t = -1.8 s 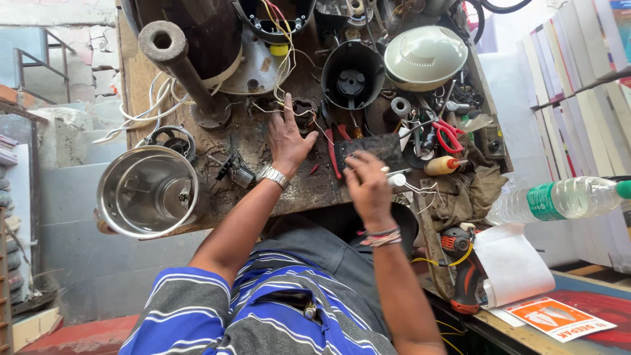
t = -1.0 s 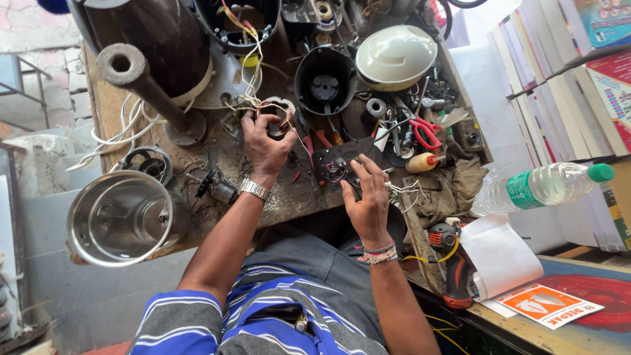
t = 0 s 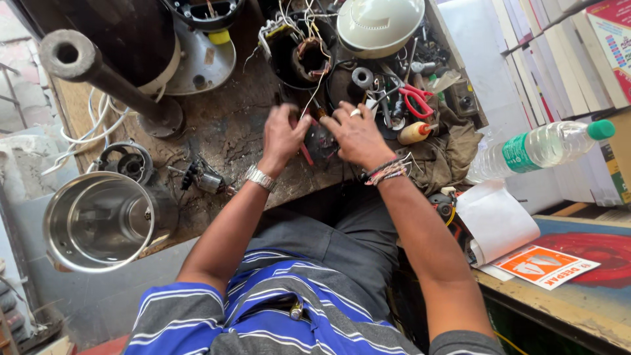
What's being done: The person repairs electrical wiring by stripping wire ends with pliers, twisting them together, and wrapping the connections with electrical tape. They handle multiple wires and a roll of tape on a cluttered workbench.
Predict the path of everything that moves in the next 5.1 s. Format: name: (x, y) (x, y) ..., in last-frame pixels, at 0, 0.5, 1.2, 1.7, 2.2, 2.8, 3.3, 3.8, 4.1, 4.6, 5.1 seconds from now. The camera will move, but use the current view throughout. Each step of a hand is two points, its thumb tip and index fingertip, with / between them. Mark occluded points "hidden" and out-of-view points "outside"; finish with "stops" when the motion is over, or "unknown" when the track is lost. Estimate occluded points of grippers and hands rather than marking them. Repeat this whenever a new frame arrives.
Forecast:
black plate with switch and cord: (325, 146) (362, 98) (268, 148) (289, 162) stops
white capacitor with white leads: (370, 157) (370, 157) (370, 157) (370, 157) (370, 157) (370, 157) (364, 157) (273, 187) (274, 175) (285, 158) (272, 143)
white capacitor with dark leads: hidden (317, 144) (317, 144) (317, 144) (336, 116) (335, 91) stops
left hand: (306, 118)/(299, 111) (329, 126)/(336, 118) (286, 177)/(286, 177) (296, 185)/(290, 180) (292, 174)/(276, 145) (279, 171)/(271, 130) (288, 181)/(287, 154) (296, 145)/(303, 142) (271, 126)/(285, 125) (231, 117)/(247, 113) (204, 108)/(219, 102)
right hand: (343, 148)/(323, 118) (363, 125)/(371, 75) (298, 149)/(297, 126) (330, 159)/(333, 156) (360, 116)/(362, 113) (406, 160)/(417, 145) (380, 156)/(379, 151) (311, 146)/(307, 129) (336, 146)/(333, 139) (372, 147)/(374, 148) (371, 150)/(375, 151)

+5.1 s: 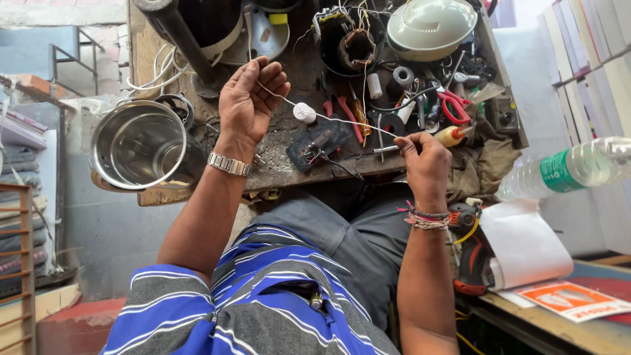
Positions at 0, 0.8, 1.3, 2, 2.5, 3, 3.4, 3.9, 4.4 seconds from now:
black plate with switch and cord: (317, 145) (317, 145) (314, 143) (339, 116) (338, 129) (331, 122) (335, 118) (343, 120) (345, 114)
white capacitor with white leads: (305, 112) (275, 167) (271, 164) (277, 178) stops
left hand: (251, 63)/(266, 60) (305, 128)/(306, 134) (285, 126)/(286, 131) (301, 140)/(303, 142) (309, 143)/(311, 146) (302, 140)/(305, 142) (319, 155)/(325, 139) (321, 152)/(328, 136) (316, 147)/(325, 133)
right hand: (399, 137)/(403, 140) (316, 132)/(321, 128) (320, 167)/(306, 138) (343, 124)/(333, 105) (346, 147)/(340, 118) (337, 132)/(334, 119) (338, 133)/(340, 109) (354, 191)/(368, 177) (362, 188)/(360, 188)

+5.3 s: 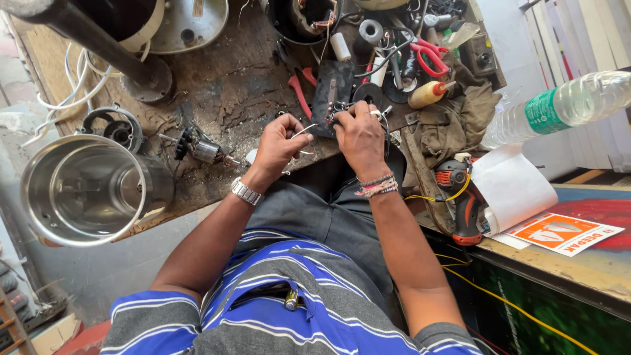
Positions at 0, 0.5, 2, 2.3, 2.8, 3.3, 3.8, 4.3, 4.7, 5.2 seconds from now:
black plate with switch and cord: (332, 97) (321, 91) (320, 93) (315, 94) (316, 94) (320, 88) stops
left hand: (310, 135)/(303, 133) (310, 119)/(310, 106) (305, 109)/(305, 112) (296, 105)/(297, 109) (302, 106)/(299, 110) (309, 109)/(314, 112) (318, 114)/(318, 116) (324, 111)/(323, 106) stops
right hand: (335, 124)/(336, 116) (325, 116)/(329, 111) (333, 103)/(332, 105) (326, 111)/(324, 113) (327, 108)/(324, 110) (327, 114)/(327, 110) (327, 113)/(328, 107) (330, 108)/(330, 103) (336, 109)/(336, 100) (335, 113)/(331, 103)

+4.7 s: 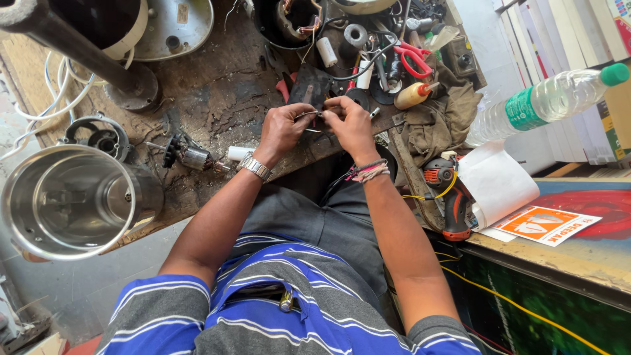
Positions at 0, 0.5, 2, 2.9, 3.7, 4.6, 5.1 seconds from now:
right hand: (325, 112)/(325, 103) (323, 116)/(320, 106) (317, 106)/(320, 103) (318, 109)/(325, 94) (312, 104)/(316, 97) (311, 103)/(312, 109) (317, 106)/(311, 99)

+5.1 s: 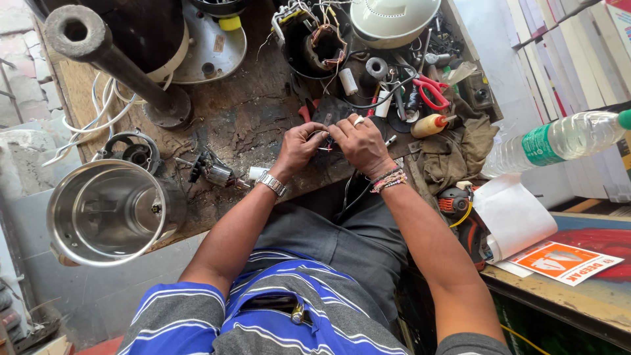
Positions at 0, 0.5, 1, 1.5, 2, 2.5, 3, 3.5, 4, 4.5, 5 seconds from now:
right hand: (338, 133)/(332, 125) (329, 134)/(331, 136) (337, 134)/(333, 126) (332, 132)/(334, 135) (331, 137)/(335, 134) (338, 137)/(339, 129) (333, 140)/(335, 135) (336, 131)/(339, 130) (385, 151)/(388, 156) (380, 163)/(382, 161) (300, 96)/(302, 98)

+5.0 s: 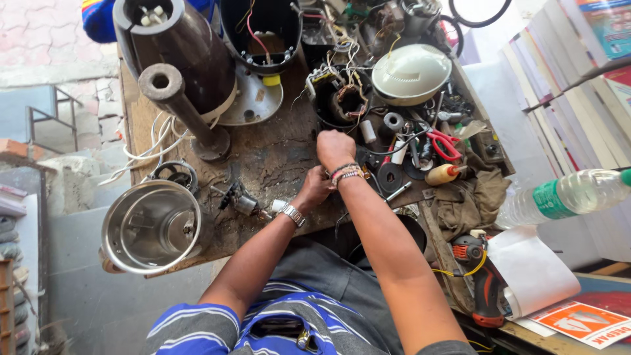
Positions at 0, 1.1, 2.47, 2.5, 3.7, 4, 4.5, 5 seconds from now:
red-handled pliers: hidden (320, 123) (389, 183) (389, 183) (472, 212) (468, 199) (468, 203) (466, 198)
right hand: (324, 141)/(325, 143) (326, 119)/(339, 100) (408, 195)/(406, 183) (407, 195)/(405, 183) (451, 233)/(456, 221) (448, 219)/(468, 208) (448, 230)/(467, 217) (370, 180)/(369, 168)

